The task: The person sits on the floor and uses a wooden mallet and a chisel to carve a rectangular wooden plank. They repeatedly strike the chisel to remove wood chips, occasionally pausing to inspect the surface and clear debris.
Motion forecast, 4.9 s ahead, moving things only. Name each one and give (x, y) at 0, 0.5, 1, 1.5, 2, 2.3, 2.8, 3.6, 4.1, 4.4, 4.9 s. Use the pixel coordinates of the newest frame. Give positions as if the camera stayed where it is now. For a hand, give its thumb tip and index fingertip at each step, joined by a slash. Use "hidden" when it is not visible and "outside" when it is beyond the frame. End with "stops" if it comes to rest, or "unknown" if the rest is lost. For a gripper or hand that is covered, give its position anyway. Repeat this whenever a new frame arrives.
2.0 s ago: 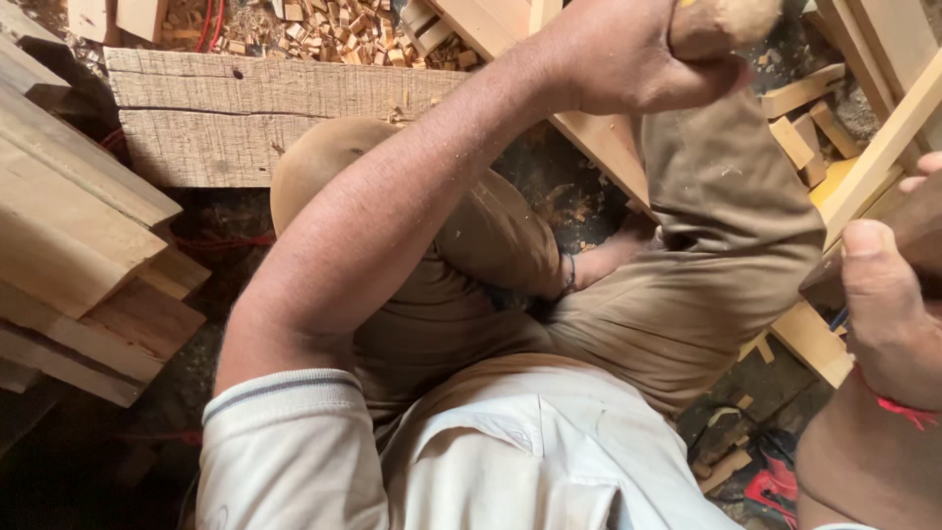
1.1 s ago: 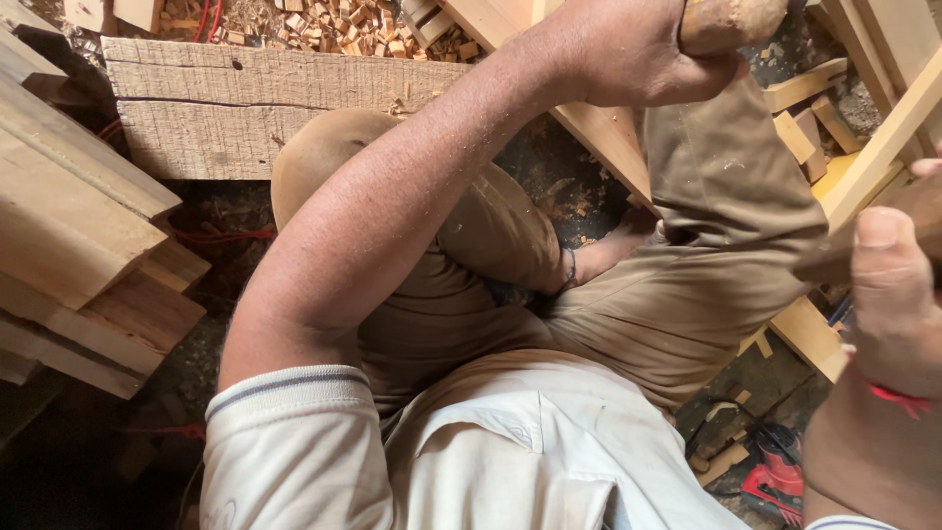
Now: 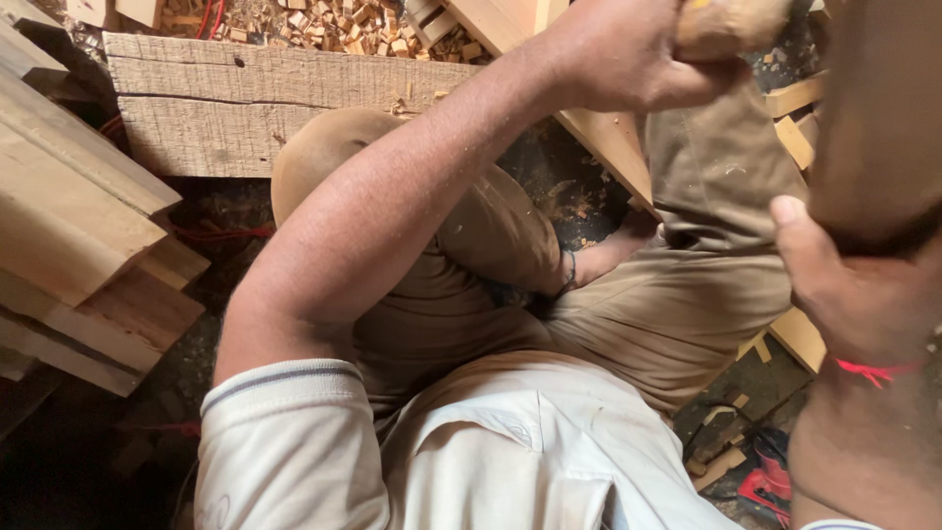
flat wooden mallet: (883, 118) (906, 188) (868, 102) (925, 184) (921, 211) (910, 144) (908, 140) (914, 153) (907, 148) (904, 156) (930, 230)
left hand: (732, 88)/(735, 34) (734, 87)/(748, 32) (735, 67)/(734, 51) (730, 64)/(736, 24) (722, 66)/(725, 34) (715, 77)/(731, 26) (737, 88)/(763, 13) (726, 86)/(752, 4) (722, 86)/(755, 11) (737, 54)/(761, 22) (740, 71)/(765, 17)
right hand: (790, 208)/(862, 168) (827, 234)/(812, 255) (812, 214)/(831, 192) (818, 207)/(879, 164) (815, 211)/(925, 147) (780, 194)/(896, 116) (824, 228)/(839, 208) (838, 233)/(839, 236) (837, 235)/(837, 243) (836, 228)/(841, 229) (862, 233)/(913, 181)

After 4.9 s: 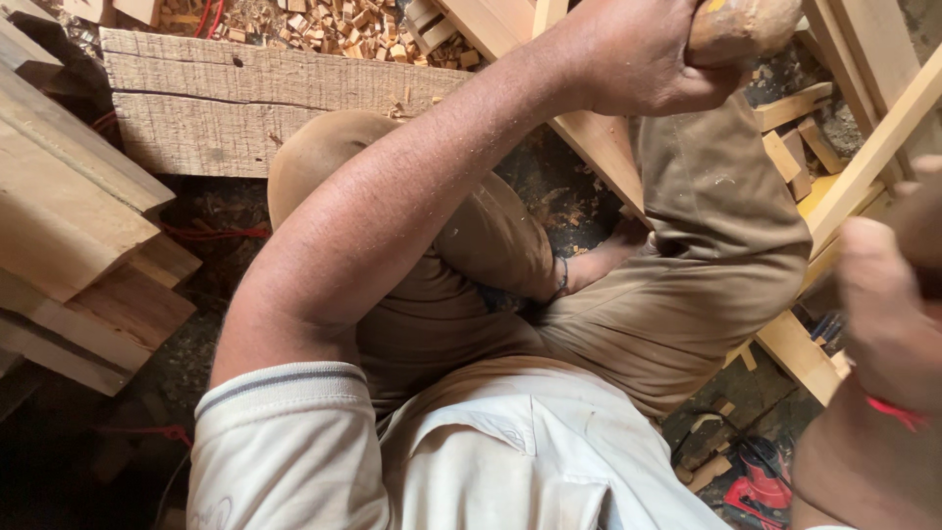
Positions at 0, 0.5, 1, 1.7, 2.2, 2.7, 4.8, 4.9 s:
wooden-handled chisel: (733, 29) (727, 20) (710, 44) (697, 42) (654, 62) (711, 64) hidden (723, 46)
flat wooden mallet: (916, 236) (919, 308) (850, 115) outside (798, 119) (921, 178) (920, 194) (859, 132)
left hand: (735, 79)/(760, 27) (716, 76)/(722, 48) (706, 94)/(768, 22) (695, 95)/(730, 38) (679, 105)/outside (714, 114)/(749, 37) unknown
right hand: (851, 238)/(899, 189) (856, 273)/(916, 228) (800, 221)/(914, 161) (816, 241)/outside (766, 230)/(906, 159) (800, 271)/(920, 215) (823, 234)/(891, 145) (803, 217)/(911, 139)

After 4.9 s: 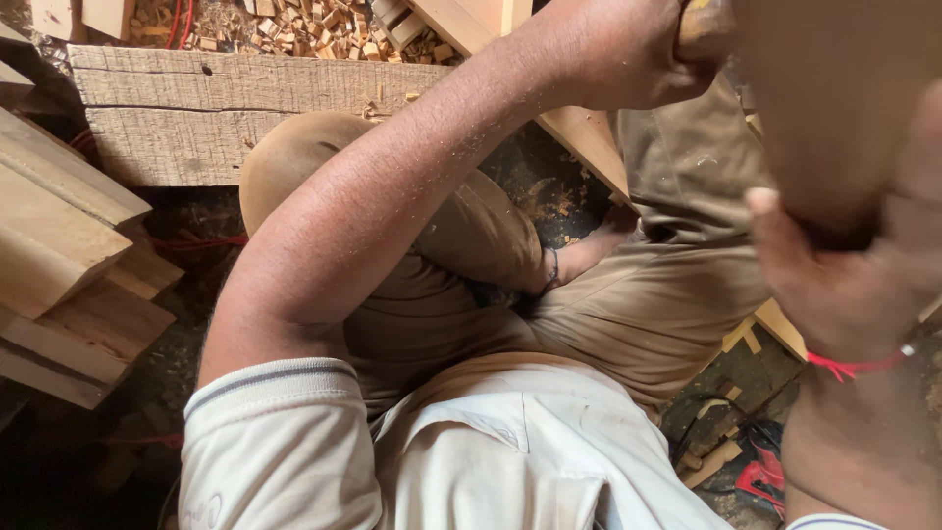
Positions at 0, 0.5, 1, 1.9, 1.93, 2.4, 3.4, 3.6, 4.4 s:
wooden-handled chisel: (704, 29) (706, 48) (700, 41) (690, 29) (664, 39) (624, 35) (620, 168) (650, 203) (696, 256)
flat wooden mallet: (832, 110) (910, 235) (852, 294) (878, 121) (795, 106) (805, 122) (582, 293) stops
left hand: (698, 76)/(700, 46) (700, 102)/(742, 15) unknown
right hand: (787, 201)/(893, 115) (866, 250)/(868, 209) (853, 233)/(862, 209) (788, 199)/(881, 129) (782, 202)/(889, 128) (748, 207)/(927, 122) (595, 233)/(583, 214) (620, 261)/(611, 244) (661, 313)/(651, 289)

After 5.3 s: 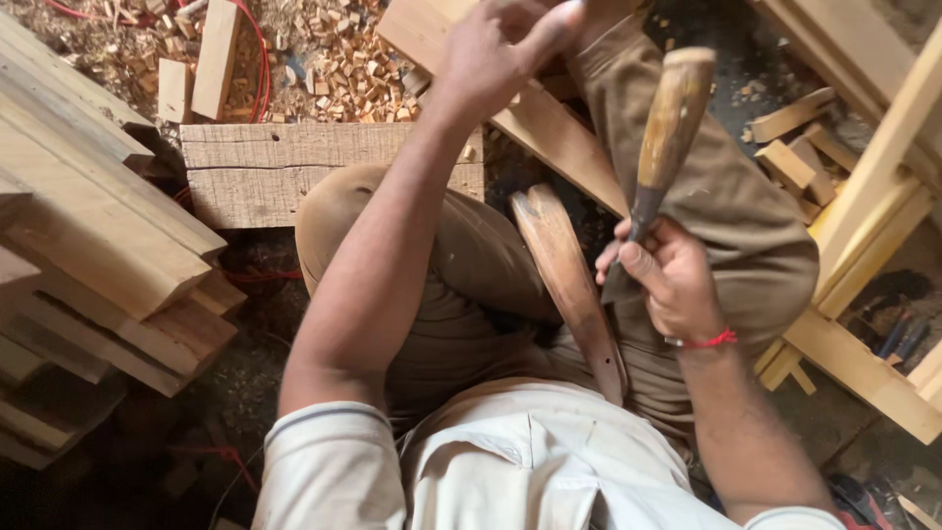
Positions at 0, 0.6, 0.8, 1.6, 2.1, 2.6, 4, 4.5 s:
wooden-handled chisel: (652, 184) (452, 23) (471, 33) (507, 91) hidden hidden hidden hidden
flat wooden mallet: (571, 287) (565, 258) (565, 261) (810, 129) (628, 147) (678, 89) (718, 73) (717, 76)
left hand: (564, 32)/(534, 36) (526, 24)/(500, 15) (540, 29)/(512, 27) (561, 87)/(543, 78) (538, 102)/(525, 97) (536, 102)/(524, 93) (536, 94)/(526, 75) (542, 81)/(526, 63)
right hand: (619, 251)/(613, 235) (551, 291)/(586, 211) (557, 303)/(592, 222) (766, 220)/outside (794, 170)/(867, 155) (801, 186)/(923, 129) (800, 166)/(929, 47) (809, 167)/outside

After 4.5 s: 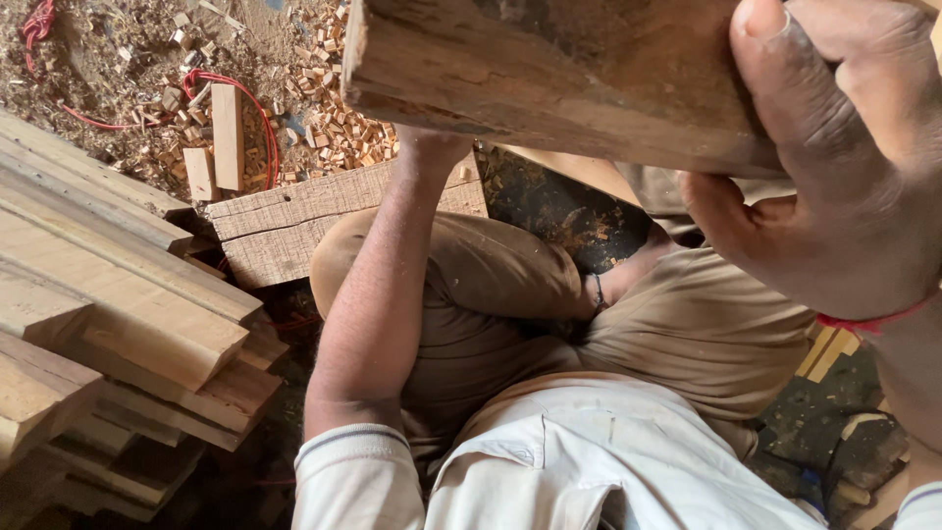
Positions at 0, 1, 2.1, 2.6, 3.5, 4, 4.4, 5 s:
flat wooden mallet: (589, 81) (549, 74) (561, 61) (552, 69) (561, 69) (564, 65) (594, 70) (570, 74)
left hand: (487, 94)/(468, 81) (507, 103)/(495, 101) (515, 107)/(503, 99) (516, 108)/(505, 99) (520, 111)/(511, 95) (521, 104)/(512, 89) (517, 70)/(512, 72) (531, 102)/(522, 79)
right hand: (721, 144)/(749, 36) (681, 129)/(681, 33) (663, 128)/(635, 54) (659, 127)/(639, 55) (627, 140)/(604, 64) (627, 142)/(615, 60) (694, 140)/(671, 58) (678, 131)/(637, 71)

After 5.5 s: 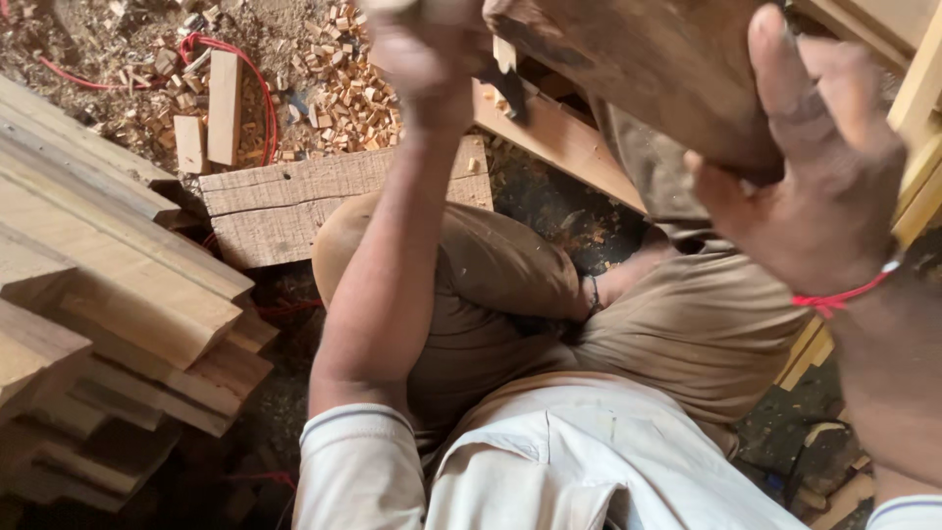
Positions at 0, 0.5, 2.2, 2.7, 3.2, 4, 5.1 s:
wooden-handled chisel: (464, 52) (412, 66) (516, 46) hidden hidden (355, 64) (381, 47)
flat wooden mallet: (670, 81) (655, 109) (662, 116) (590, 274) (592, 289) stops
thin pale wooden slat: (505, 52) (505, 52) (505, 52) (505, 52) (505, 52) outside outside
left hand: (424, 6)/(461, 10) (469, 10)/(462, 19) (558, 48)/(528, 13) unknown
right hand: (715, 154)/(775, 60) (671, 203)/(726, 84) (680, 222)/(721, 116) (581, 314)/(603, 252) (518, 114)/(549, 48) (570, 84)/(565, 63) outside

